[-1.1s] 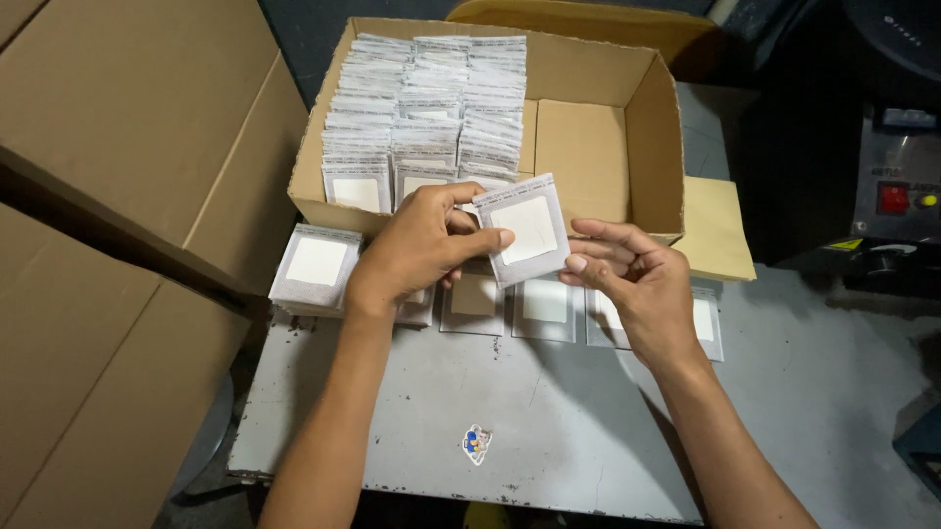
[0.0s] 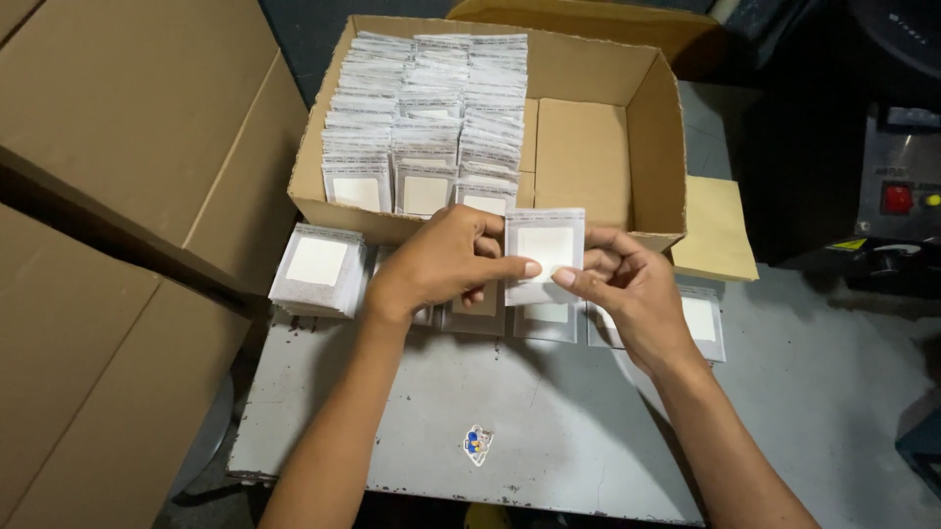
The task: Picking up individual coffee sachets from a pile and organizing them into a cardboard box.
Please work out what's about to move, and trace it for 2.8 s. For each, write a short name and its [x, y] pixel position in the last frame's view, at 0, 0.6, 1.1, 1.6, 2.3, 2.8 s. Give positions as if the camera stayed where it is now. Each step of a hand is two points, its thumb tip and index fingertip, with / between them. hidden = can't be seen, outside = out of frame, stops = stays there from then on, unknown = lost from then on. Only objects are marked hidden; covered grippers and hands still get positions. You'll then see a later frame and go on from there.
white coffee sachet: [544, 256] [543, 279] [546, 270] [555, 253] [558, 247] [542, 222]
left hand: [534, 273]/[516, 269] [531, 272]/[527, 263] [531, 259]/[522, 264] [517, 267]/[518, 272] [538, 264]/[527, 263] [530, 235]/[490, 260]
right hand: [559, 280]/[570, 232] [561, 272]/[561, 262] [542, 283]/[548, 272] [583, 245]/[573, 250] [563, 264]/[571, 231] [569, 256]/[556, 262]

